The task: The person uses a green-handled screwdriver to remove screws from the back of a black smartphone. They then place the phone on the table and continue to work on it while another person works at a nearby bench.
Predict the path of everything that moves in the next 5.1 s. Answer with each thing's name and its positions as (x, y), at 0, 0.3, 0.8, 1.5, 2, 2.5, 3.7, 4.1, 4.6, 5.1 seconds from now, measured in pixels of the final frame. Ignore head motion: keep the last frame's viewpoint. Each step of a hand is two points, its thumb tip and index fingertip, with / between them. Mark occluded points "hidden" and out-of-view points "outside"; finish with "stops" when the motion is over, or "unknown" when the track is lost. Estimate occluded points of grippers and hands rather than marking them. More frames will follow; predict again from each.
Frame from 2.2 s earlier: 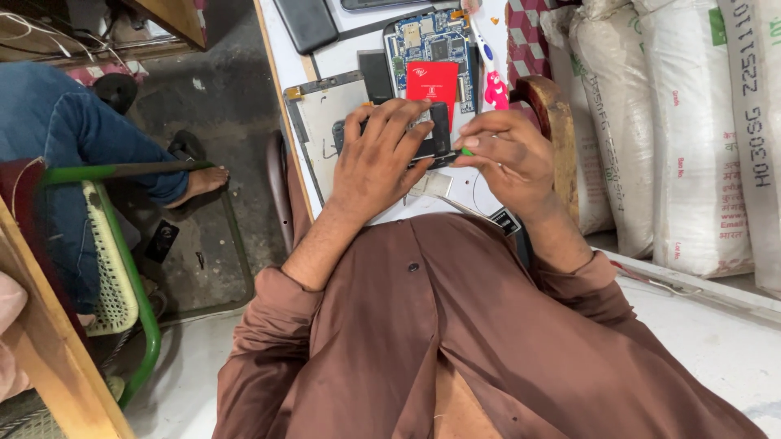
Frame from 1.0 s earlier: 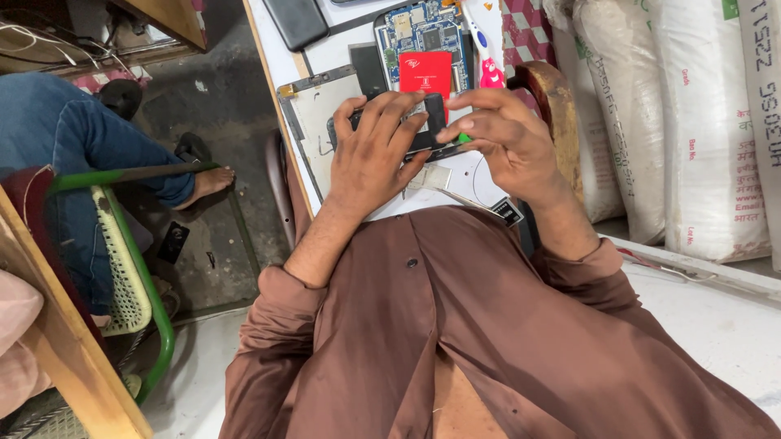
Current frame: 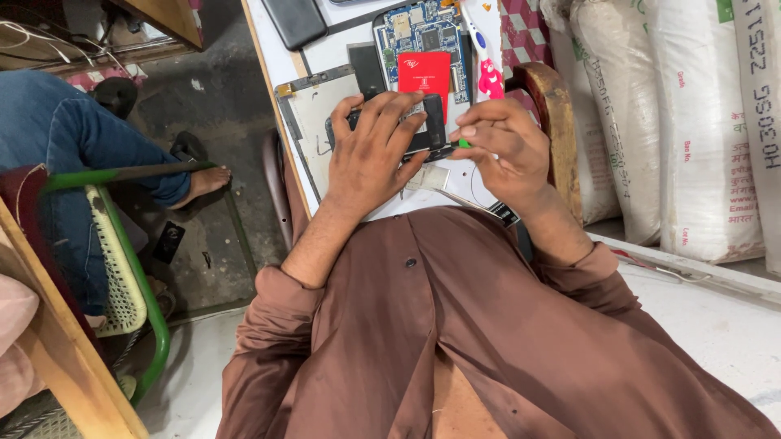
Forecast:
green-handled screwdriver: (464, 144) (470, 139) (487, 125) (498, 131) (506, 128) (484, 126) stops
black smartphone with white label: (388, 127) (388, 127) (387, 127) (388, 123) (382, 123) (370, 111) stops
left hand: (421, 155)/(420, 117) (422, 156)/(420, 115) (421, 156)/(419, 116) (424, 154)/(421, 112) (422, 150)/(408, 100) (414, 135)/(393, 91) stops
right hand: (453, 143)/(464, 125) (458, 151)/(479, 115) (494, 131)/(519, 94) (504, 129)/(543, 95) (512, 124)/(555, 94) (484, 131)/(495, 122) (478, 136)/(495, 132) (477, 135)/(494, 133) (476, 134)/(495, 129) (480, 137)/(489, 121)

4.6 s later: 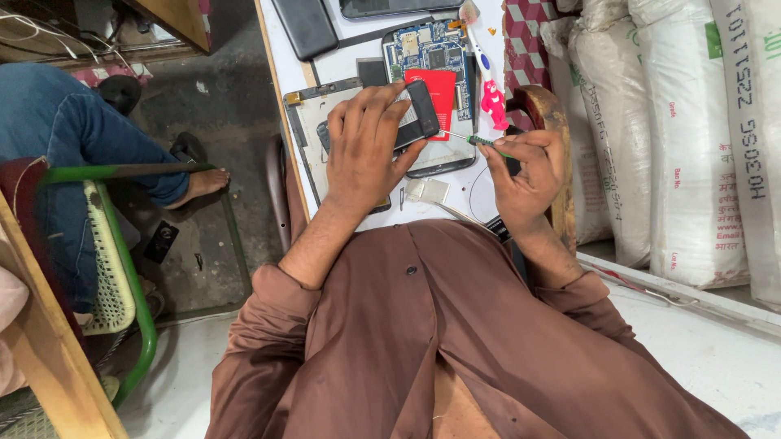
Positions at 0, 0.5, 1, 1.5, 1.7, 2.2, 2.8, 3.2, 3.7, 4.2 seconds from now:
green-handled screwdriver: (487, 144) (487, 146) (471, 159) (471, 150) (471, 150) (472, 150) (476, 159) (477, 166) (470, 153) (463, 154)
right hand: (482, 148)/(501, 145) (486, 152)/(495, 136) (471, 171)/(480, 160) (478, 164)/(480, 153) (480, 164)/(481, 154) (478, 164)/(481, 156) (475, 164)/(470, 145) (467, 165)/(459, 140) (471, 161)/(458, 138) (464, 156)/(453, 136)

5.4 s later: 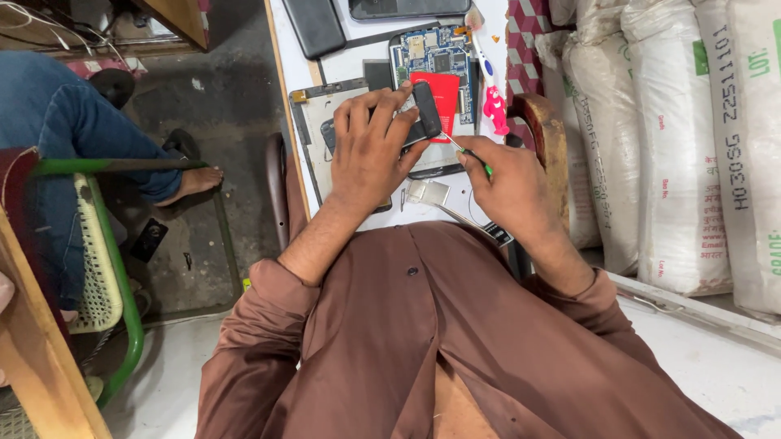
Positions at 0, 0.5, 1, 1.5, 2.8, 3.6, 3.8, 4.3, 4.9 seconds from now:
green-handled screwdriver: (478, 161) (472, 169) (481, 147) (511, 131) (481, 117) (472, 119) (467, 116) (463, 122) (461, 121)
right hand: (463, 156)/(457, 138) (456, 155)/(450, 137) (478, 159)/(478, 120) (503, 132)/(496, 126) (470, 123)/(523, 81) (456, 120)/(507, 88) (448, 121)/(503, 90) (443, 123)/(485, 110) (444, 129)/(484, 104)

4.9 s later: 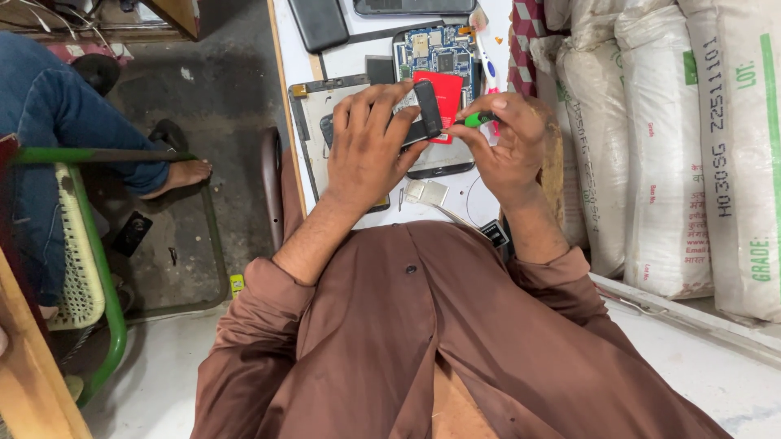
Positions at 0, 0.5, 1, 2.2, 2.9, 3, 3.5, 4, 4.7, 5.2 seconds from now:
green-handled screwdriver: (471, 121) (461, 118) (452, 124) (515, 124) (505, 128) (501, 134) (496, 139) (489, 123) (471, 133) hidden
left hand: (421, 149)/(413, 112) (423, 147)/(414, 111) (425, 143)/(414, 111) (438, 144)/(437, 122) (435, 146)/(437, 140) (434, 146)/(436, 140) (435, 138)/(438, 129) (343, 88)/(339, 90) (355, 74)/(352, 70) (358, 65)/(355, 62)
right hand: (452, 128)/(497, 104) (461, 125)/(477, 94) (456, 130)/(453, 106) (533, 108)/(565, 75) (516, 117)/(542, 78) (515, 120)/(540, 82) (510, 120)/(537, 84) (486, 131)/(479, 100) (471, 134)/(453, 115) (471, 132)/(452, 116)

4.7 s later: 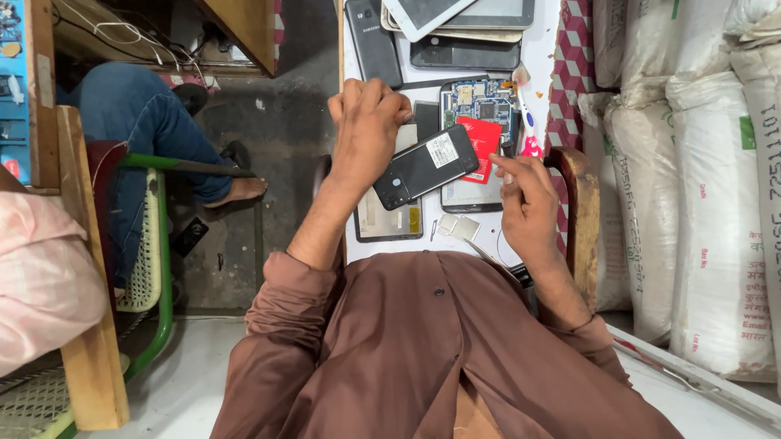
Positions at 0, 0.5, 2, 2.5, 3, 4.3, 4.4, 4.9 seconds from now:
green-handled screwdriver: (508, 174) hidden (534, 166) (553, 160) (548, 156) (527, 163) (526, 163) (514, 163)
black smartphone with white label: (425, 167) (425, 167) (425, 167) (426, 165) (440, 167) stops
left hand: (406, 115)/(404, 111) (410, 107)/(407, 105) (464, 97)/(462, 93) (427, 211)/(409, 137) (434, 200)/(439, 138) (437, 201)/(439, 140) (438, 201)/(438, 142) (437, 201)/(436, 146)
right hand: (508, 174)/(492, 157) (508, 173)/(491, 157) (525, 173)/(523, 147) (544, 169)/(612, 128) (538, 162)/(605, 141) (502, 157)/(558, 156) (500, 156)/(557, 158) (498, 165)/(532, 152)

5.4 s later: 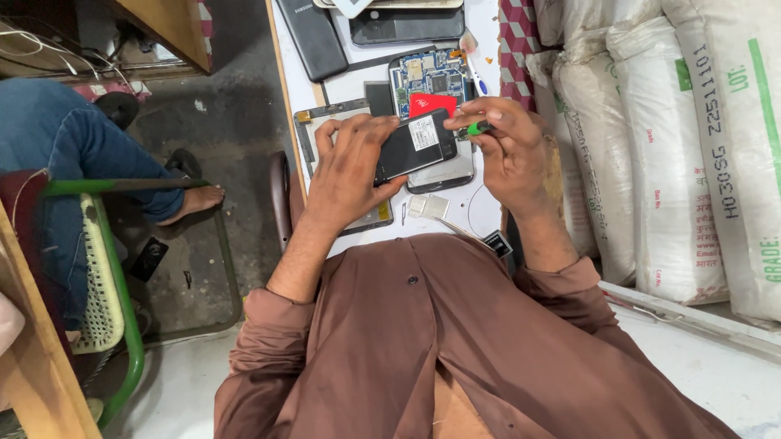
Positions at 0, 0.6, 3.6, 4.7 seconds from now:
green-handled screwdriver: (473, 129) (489, 128) hidden (530, 116)
black smartphone with white label: (404, 150) (407, 148) (434, 145) (428, 152)
left hand: (403, 181)/(394, 121) (405, 179)/(395, 120) (431, 180)/(412, 125) (423, 187)/(412, 132)
right hand: (472, 140)/(491, 117) (470, 131)/(510, 113) (515, 104)/(538, 86) (520, 118)/(557, 102)

